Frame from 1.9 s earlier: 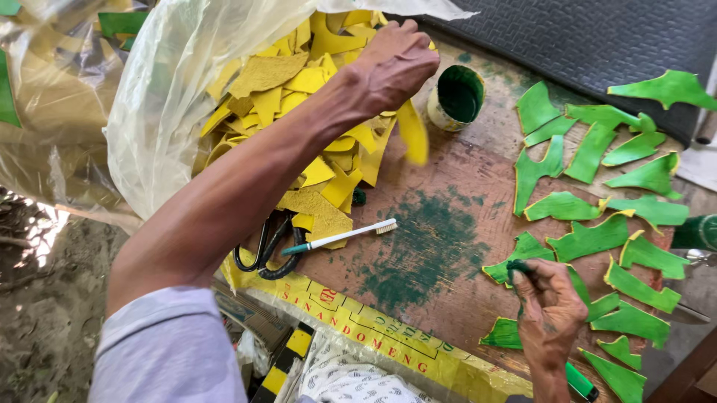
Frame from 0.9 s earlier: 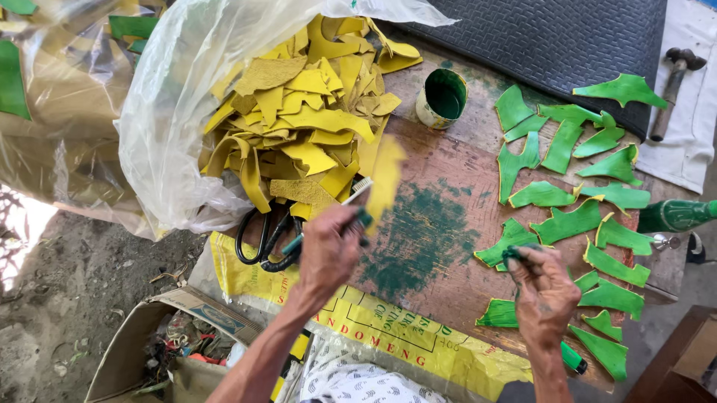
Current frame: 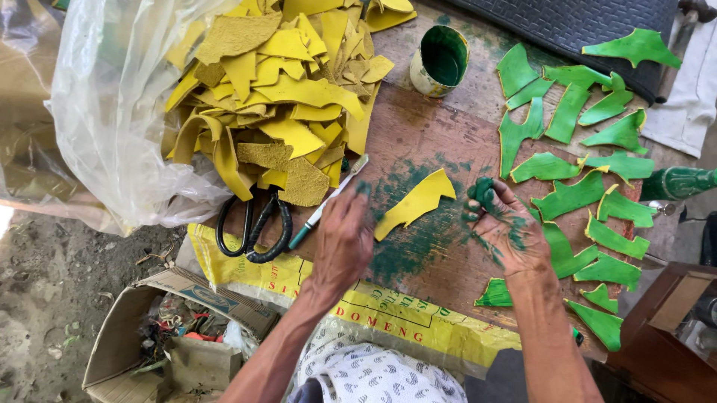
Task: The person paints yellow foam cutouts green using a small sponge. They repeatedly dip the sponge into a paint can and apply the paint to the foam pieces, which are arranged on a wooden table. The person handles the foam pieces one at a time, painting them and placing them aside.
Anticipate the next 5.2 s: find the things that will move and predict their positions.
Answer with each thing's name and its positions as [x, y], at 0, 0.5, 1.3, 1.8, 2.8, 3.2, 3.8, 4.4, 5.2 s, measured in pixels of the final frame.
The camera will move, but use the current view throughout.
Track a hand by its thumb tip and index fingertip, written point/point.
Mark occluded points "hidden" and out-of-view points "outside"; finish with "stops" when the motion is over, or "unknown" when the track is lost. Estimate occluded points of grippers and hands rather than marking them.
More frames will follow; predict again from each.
small green-stained sponge: [483, 191] [484, 136] [478, 107] [461, 62] [441, 82] [445, 79] [445, 71] [440, 72] [392, 239]
left hand: [371, 220]/[364, 192] [387, 248]/[382, 223] [380, 249]/[374, 225] [377, 249]/[371, 222] [377, 249]/[371, 222] [380, 250]/[372, 220] [377, 249]/[373, 221] [378, 247]/[372, 221] [358, 233]/[350, 209]
right hand: [494, 194]/[487, 184] [485, 136]/[488, 123] [490, 108]/[479, 101] [463, 68]/[465, 57] [442, 89]/[441, 81] [448, 86]/[447, 78] [449, 78]/[448, 69] [444, 72]/[446, 69] [391, 236]/[391, 228]

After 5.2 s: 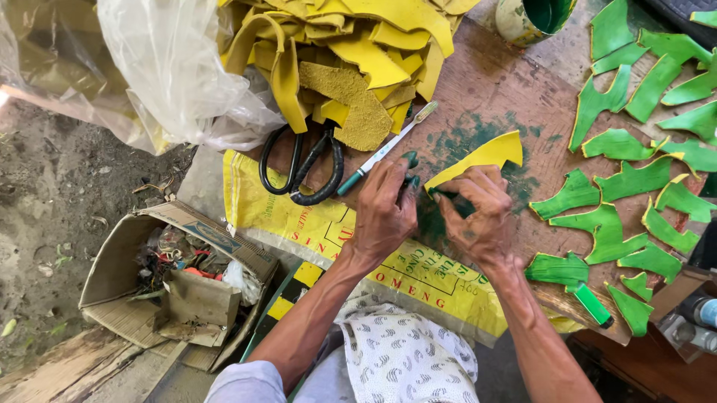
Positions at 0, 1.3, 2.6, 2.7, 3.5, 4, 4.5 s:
small green-stained sponge: [446, 198] [454, 188] [491, 182] [489, 181] [472, 178] [512, 132] [507, 142]
notched foam cutout with a wide end: [479, 159] [481, 158] [469, 168] [467, 166] [465, 166] [474, 166] [469, 171]
left hand: [411, 186]/[409, 158] [430, 205]/[422, 164] [433, 209]/[429, 182] [434, 210]/[430, 183] stops
right hand: [444, 194]/[448, 186] [453, 188]/[460, 183] [472, 173]/[481, 173] [472, 174]/[481, 174] [463, 171]/[470, 168] [506, 132]/[514, 132] [494, 139]/[503, 138]

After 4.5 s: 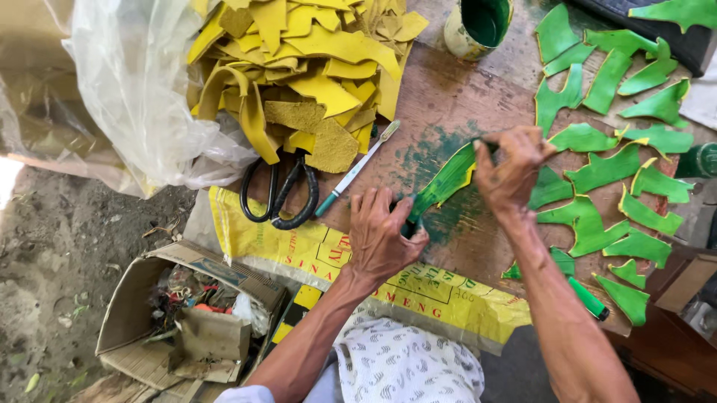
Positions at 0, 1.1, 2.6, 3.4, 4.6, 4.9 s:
small green-stained sponge: [485, 146] [475, 185] [492, 169] [439, 202] [446, 193] [448, 197]
notched foam cutout with a wide end: [448, 178] [454, 174] [460, 172] stops
left hand: [421, 224]/[412, 197] [426, 223]/[415, 197] [425, 220]/[417, 190] [417, 226]/[407, 178] stops
right hand: [472, 144]/[480, 142] [468, 175]/[477, 175] [487, 171]/[490, 167] [428, 208]/[433, 197] [430, 197]/[441, 190] [433, 200]/[442, 194]

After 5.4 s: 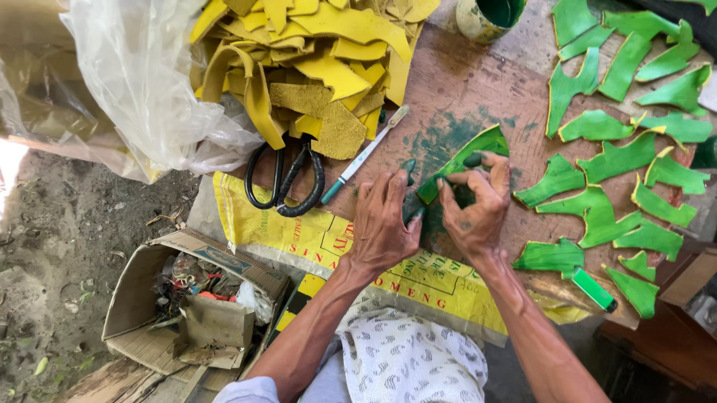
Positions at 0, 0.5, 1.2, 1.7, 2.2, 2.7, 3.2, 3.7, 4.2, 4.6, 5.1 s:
small green-stained sponge: [451, 187] [471, 175] [444, 187] [469, 168] [444, 196] [495, 152] [456, 201] [523, 130] [423, 204] [513, 146] [490, 131]
notched foam cutout with a wide end: [465, 158] [461, 160] [455, 160] [447, 173] [455, 163] [448, 180] [455, 172] [455, 172] [455, 166] [452, 175] [451, 178]
left hand: [415, 219]/[406, 171] [418, 217]/[405, 171] [423, 216]/[405, 182] [422, 216]/[404, 184] [423, 220]/[409, 186] [422, 224]/[412, 191] [424, 224]/[413, 191] [423, 228]/[411, 192] stops
right hand: [433, 189]/[445, 184] [454, 171]/[465, 169] [444, 172]/[450, 173] [447, 171]/[452, 170] [445, 185]/[447, 182] [490, 144]/[498, 143] [457, 191]/[460, 190] [516, 130]/[521, 132] [427, 201]/[429, 197] [499, 149]/[505, 150] [480, 129]/[486, 131]

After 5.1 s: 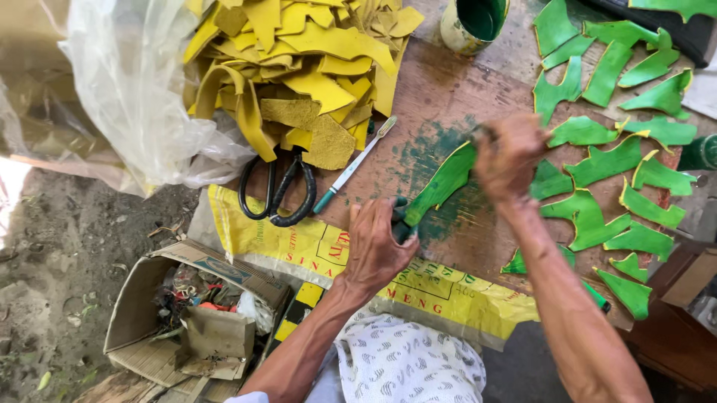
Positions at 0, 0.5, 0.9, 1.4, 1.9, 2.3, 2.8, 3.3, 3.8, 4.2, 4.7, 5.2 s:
small green-stained sponge: [482, 134] [418, 219] [429, 206] [440, 194] [455, 168] [446, 199] [428, 198] [532, 181] [561, 222] [565, 212] [568, 203] [550, 215]
notched foam cutout with a wide end: [444, 181] [447, 173] [449, 173] [443, 175] [431, 181] [444, 173] [443, 169] [446, 177] [509, 107] outside outside outside
left hand: [413, 231]/[399, 199] [401, 235]/[392, 189] [405, 233]/[389, 188] [408, 230]/[389, 188] [409, 224]/[391, 190] [409, 224]/[392, 190] [409, 224]/[391, 192] [412, 224]/[394, 192] [497, 145]/[498, 98] outside [607, 8]/outside [649, 63]/outside
right hand: [472, 132]/[477, 134] [414, 217]/[417, 209] [422, 205]/[424, 201] [427, 188]/[431, 183] [445, 155]/[450, 160] [440, 186]/[445, 187] [432, 186]/[435, 190] [525, 177]/[535, 181] [557, 221]/[572, 220] [562, 213]/[575, 210] [566, 204]/[581, 200] [551, 213]/[559, 209]

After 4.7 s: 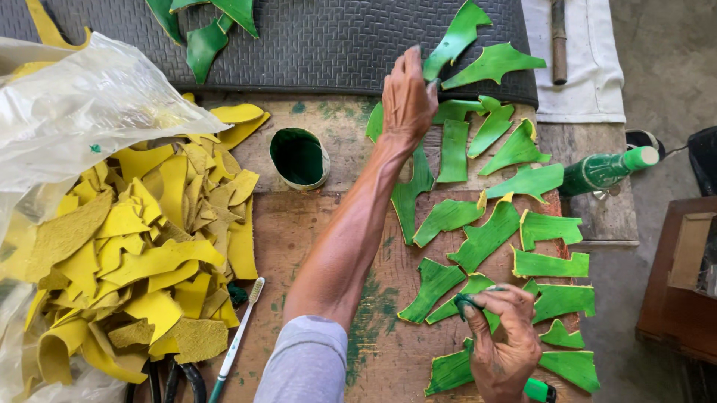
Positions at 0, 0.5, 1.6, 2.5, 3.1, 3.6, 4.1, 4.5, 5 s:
small green-stained sponge: [465, 303] [461, 314] [214, 293] [141, 295] [152, 305] [380, 245] [397, 288] [366, 274] [374, 264]
notched foam cutout with a wide end: [457, 38] [418, 74] [418, 74] [418, 74] [418, 74] [418, 74] hidden hidden hidden
long narrow yellow foam cutout: hidden hidden hidden hidden outside [253, 399] [322, 325] [320, 360] [320, 360]
white and teal toothbrush: [237, 340] [237, 340] [237, 340] [237, 340] [237, 340] [237, 340] [237, 340] [260, 347] [301, 362]
left hand: [437, 83]/[417, 45] [431, 191]/[427, 144] [92, 322]/[80, 319] outside outside outside/[258, 378] [327, 356]/[318, 343] [301, 367]/[293, 356] [288, 360]/[290, 350]
right hand: [465, 304]/[475, 296] [461, 311]/[466, 304] [219, 294]/[219, 286] [131, 299]/[135, 283] [150, 309]/[154, 296] [379, 243]/[387, 234] [397, 286]/[399, 277] [367, 275]/[370, 266] [375, 263]/[373, 257]

